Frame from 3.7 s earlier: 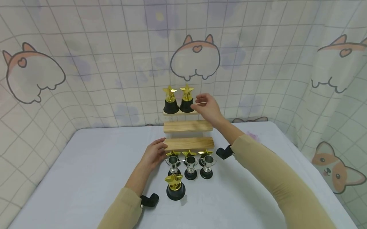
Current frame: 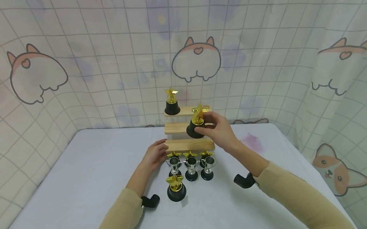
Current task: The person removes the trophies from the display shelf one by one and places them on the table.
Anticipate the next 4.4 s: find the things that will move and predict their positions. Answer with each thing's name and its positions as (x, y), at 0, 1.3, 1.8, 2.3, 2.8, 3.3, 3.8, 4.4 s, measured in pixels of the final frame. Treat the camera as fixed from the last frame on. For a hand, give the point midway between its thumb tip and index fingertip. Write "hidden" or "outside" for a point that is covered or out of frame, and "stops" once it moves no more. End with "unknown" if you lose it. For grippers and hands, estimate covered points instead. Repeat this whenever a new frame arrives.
gold star trophy with black base: (197, 123) (200, 151) (201, 159) (200, 170) (198, 180) (197, 187) stops
right hand: (196, 123) (199, 149) (199, 156) (198, 165) (196, 176) (195, 181) stops

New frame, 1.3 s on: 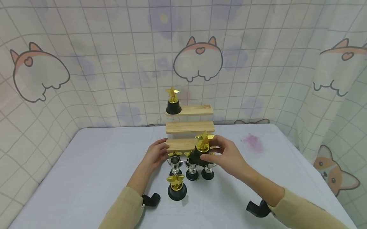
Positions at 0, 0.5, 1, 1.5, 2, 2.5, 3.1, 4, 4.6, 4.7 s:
gold star trophy with black base: (201, 150) (202, 158) (202, 169) (199, 180) (198, 186) stops
right hand: (201, 148) (200, 156) (200, 165) (197, 176) (196, 181) (196, 183) (195, 182) (201, 179) (205, 164) (204, 161)

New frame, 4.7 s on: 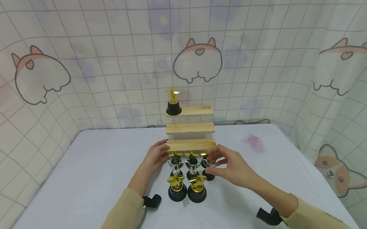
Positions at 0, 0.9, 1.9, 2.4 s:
right hand: (205, 161) (201, 129) (189, 112) (180, 105)

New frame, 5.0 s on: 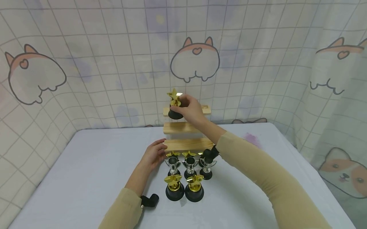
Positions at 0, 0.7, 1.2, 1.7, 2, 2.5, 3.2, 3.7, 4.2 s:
gold star trophy with black base: (175, 106) (181, 113) (189, 116) (195, 121) (200, 125) (211, 132) (222, 149) (226, 162) (222, 174)
right hand: (174, 105) (179, 112) (186, 115) (192, 119) (198, 123) (209, 130) (219, 145) (223, 158) (219, 169)

